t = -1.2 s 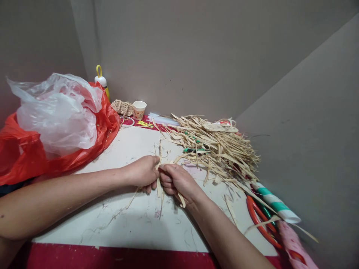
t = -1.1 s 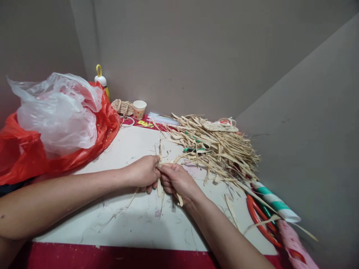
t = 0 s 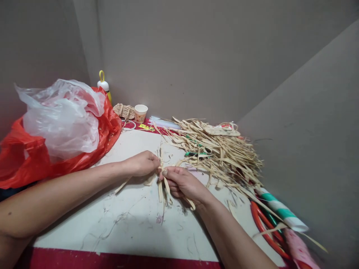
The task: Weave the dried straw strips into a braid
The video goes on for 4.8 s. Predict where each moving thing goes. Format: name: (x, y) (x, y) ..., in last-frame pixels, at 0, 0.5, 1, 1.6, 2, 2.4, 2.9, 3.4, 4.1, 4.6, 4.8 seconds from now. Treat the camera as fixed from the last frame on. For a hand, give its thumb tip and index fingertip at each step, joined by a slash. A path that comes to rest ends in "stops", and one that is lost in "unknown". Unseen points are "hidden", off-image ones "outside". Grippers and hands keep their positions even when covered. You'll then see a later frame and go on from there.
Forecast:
left hand: (160, 166)/(158, 175) (164, 171)/(157, 177) (163, 172)/(156, 173) (165, 169)/(160, 172) (170, 170)/(164, 170) (167, 170)/(164, 168) (166, 173)/(165, 176) (157, 170)/(159, 175) (163, 187)/(164, 182) (158, 242)/(157, 250) (162, 166)/(163, 175)
right hand: (161, 171)/(162, 179) (161, 174)/(161, 183) (161, 175)/(165, 186) (162, 177)/(164, 189) (159, 181)/(160, 192) (172, 161)/(170, 164) (163, 167)/(165, 179) (163, 172)/(168, 182) (164, 168)/(171, 180) (162, 170)/(163, 177) (164, 170)/(171, 181)

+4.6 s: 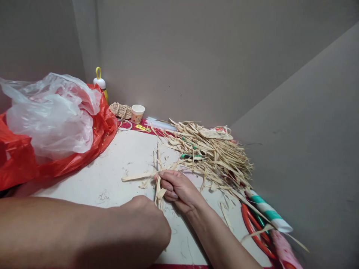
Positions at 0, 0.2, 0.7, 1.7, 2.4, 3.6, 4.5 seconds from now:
left hand: (152, 247)/(151, 256) (158, 169)/(159, 177) (159, 172)/(157, 180) (157, 175)/(153, 177) (163, 174)/(156, 178) (158, 177)/(157, 179) (156, 190)/(161, 188)
right hand: (158, 172)/(158, 179) (160, 172)/(167, 183) (158, 174)/(157, 182) (161, 178)/(168, 188) (156, 181)/(155, 197) (159, 174)/(165, 184) (157, 174)/(166, 186)

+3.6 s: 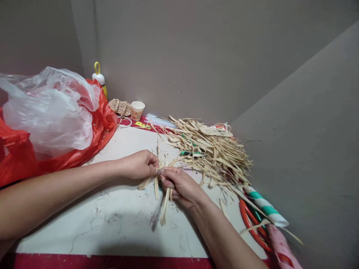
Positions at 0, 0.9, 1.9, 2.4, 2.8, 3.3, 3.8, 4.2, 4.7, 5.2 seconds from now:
pale woven straw sandal: (216, 131) (216, 131) (216, 131) (216, 131) (216, 131) (216, 131) (216, 131) (218, 126) (221, 144) (189, 194)
left hand: (158, 174)/(156, 176) (156, 187)/(161, 185) (160, 173)/(154, 182) (160, 175)/(153, 180) (160, 176)/(152, 180) (156, 178)/(149, 178) (155, 175)/(150, 178) (158, 174)/(152, 178) (157, 175)/(151, 179) (162, 174)/(151, 179)
right hand: (159, 170)/(164, 180) (157, 171)/(165, 183) (156, 174)/(154, 181) (156, 180)/(165, 190) (168, 184)/(178, 199) (234, 103)/(230, 104) (222, 129)/(220, 123) (230, 120)/(228, 122) (224, 137)/(220, 126) (200, 176)/(193, 171)

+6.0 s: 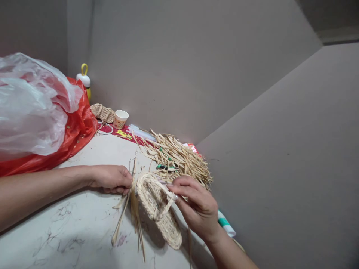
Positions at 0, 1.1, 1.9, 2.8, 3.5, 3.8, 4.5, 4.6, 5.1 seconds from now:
pale woven straw sandal: (159, 210) (184, 142) (182, 146) stops
single dried straw strip: hidden hidden hidden (178, 187) (219, 192) (192, 216) (146, 217) (146, 218) (146, 235)
right hand: (175, 194)/(168, 189) (196, 134)/(194, 136) (189, 163)/(190, 162) (183, 174)/(185, 176) (209, 189)/(191, 185) (181, 208)/(162, 198) (156, 190)/(152, 186) (141, 189)/(139, 187) (136, 195)/(137, 193)

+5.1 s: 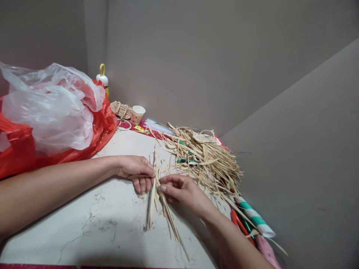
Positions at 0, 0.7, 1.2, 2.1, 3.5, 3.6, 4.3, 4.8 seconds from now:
single dried straw strip: (173, 223) (177, 226) (192, 222) (183, 228) (181, 212) (182, 214) (194, 213) (195, 220)
right hand: (161, 185)/(160, 185) (166, 199)/(169, 205) (175, 185)/(175, 188) (162, 187)/(165, 197) (157, 180)/(163, 190) (158, 181)/(164, 191) (159, 182)/(162, 194) (166, 182)/(164, 195)

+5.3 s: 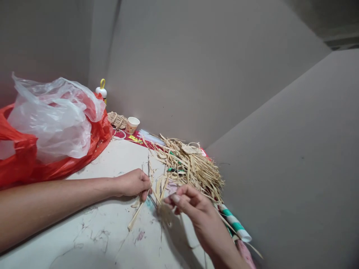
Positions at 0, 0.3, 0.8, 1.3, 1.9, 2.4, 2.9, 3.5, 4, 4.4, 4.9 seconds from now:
partly braided straw bunch: (153, 191) (152, 190) (152, 188) (153, 188) (153, 192) (152, 190) (151, 184) (153, 183) (151, 185) stops
single dried straw strip: (195, 206) (168, 220) (163, 222) (165, 231) (167, 242) (154, 264) hidden hidden hidden hidden hidden
left hand: (151, 188)/(146, 197) (152, 187)/(148, 198) (153, 186)/(149, 198) (155, 186)/(149, 198) (155, 186)/(150, 198) (156, 185)/(152, 193) (159, 181)/(151, 188) (161, 181)/(154, 189) (150, 190)/(149, 195) (147, 190)/(152, 193) (148, 196)/(157, 169)
right hand: (173, 193)/(175, 197) (152, 189)/(153, 194) (152, 188)/(155, 192) (152, 188)/(158, 186) (152, 190)/(149, 201) (143, 203)/(145, 214) (154, 180)/(151, 186) (155, 181)/(152, 190) (151, 186)/(154, 197) (150, 188)/(153, 197) (152, 184)/(159, 199)

